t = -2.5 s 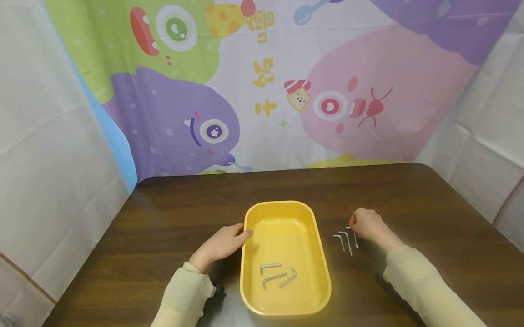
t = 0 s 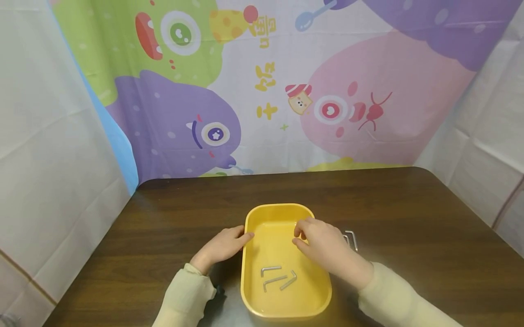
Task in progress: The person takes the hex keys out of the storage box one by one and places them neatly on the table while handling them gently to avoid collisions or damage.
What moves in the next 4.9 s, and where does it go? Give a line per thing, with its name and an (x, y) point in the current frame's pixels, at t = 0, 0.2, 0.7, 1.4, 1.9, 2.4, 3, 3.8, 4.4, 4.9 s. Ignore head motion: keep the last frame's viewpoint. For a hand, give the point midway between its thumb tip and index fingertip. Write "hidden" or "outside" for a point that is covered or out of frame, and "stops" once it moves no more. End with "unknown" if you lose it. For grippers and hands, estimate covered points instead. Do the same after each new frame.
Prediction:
silver hex key: (291, 282) (291, 282) (291, 282) (291, 282) (291, 282) (287, 284) (287, 284) (287, 286) (284, 286) (284, 291)
right hand: (292, 235) (288, 241) (285, 249) (287, 256) (289, 260) (291, 264) (291, 267) (291, 268) (284, 275) (286, 274)

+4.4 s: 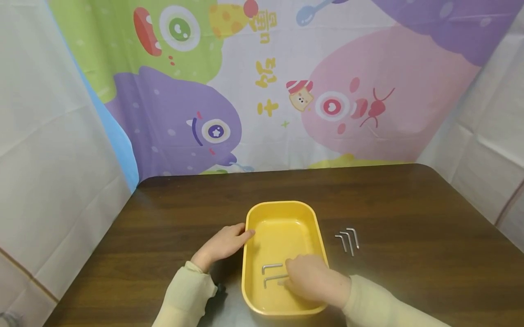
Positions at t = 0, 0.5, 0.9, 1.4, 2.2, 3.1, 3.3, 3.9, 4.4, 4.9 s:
silver hex key: (285, 284) (285, 289) (290, 297) (297, 299) hidden (297, 255) (303, 249) (319, 233) (338, 223) (351, 220)
right hand: (285, 273) (287, 272) (289, 273) (288, 266) (285, 265) (294, 250) (299, 243) (314, 228) (330, 219) (344, 215)

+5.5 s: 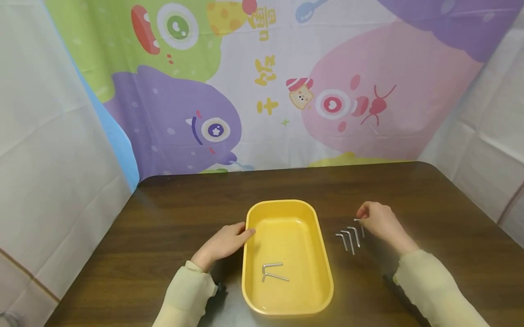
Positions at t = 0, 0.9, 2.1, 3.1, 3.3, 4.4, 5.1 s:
right hand: (352, 216) (352, 221) (329, 214) (294, 228) (286, 239) (275, 263) (274, 267)

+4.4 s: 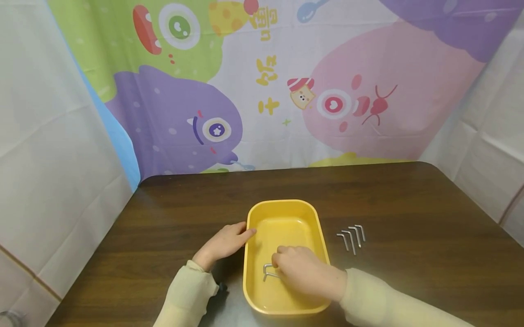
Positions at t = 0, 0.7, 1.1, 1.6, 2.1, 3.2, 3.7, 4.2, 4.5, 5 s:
silver hex key: (274, 275) (273, 275) (273, 277) (274, 278) (276, 274) (287, 254) (298, 243) (311, 229) (319, 223) (344, 215)
right hand: (276, 262) (275, 267) (276, 266) (277, 267) (279, 266) (289, 250) (299, 243) (308, 231) (318, 225) (340, 214)

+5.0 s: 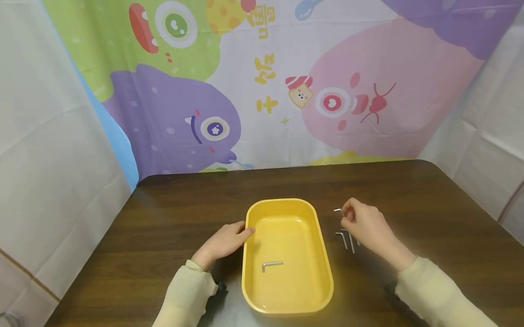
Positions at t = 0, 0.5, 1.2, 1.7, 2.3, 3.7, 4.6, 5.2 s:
silver hex key: (342, 213) (360, 216) (366, 227) stops
silver hex key: (271, 263) (271, 263) (271, 263) (271, 263) (271, 263) (271, 263) (272, 272) (272, 278)
right hand: (339, 213) (354, 214) (359, 223) (360, 224) (359, 223) (262, 255) (266, 268) (271, 270)

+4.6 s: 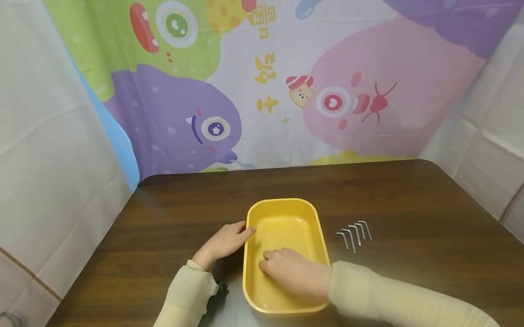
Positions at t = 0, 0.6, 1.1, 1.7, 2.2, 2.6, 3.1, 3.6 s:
silver hex key: (272, 272) (273, 278) (279, 273) (290, 261) (298, 243) (323, 225) (353, 212) (371, 220)
right hand: (267, 268) (272, 270) (279, 266) (287, 254) (293, 235) (314, 216) (343, 205) (360, 212)

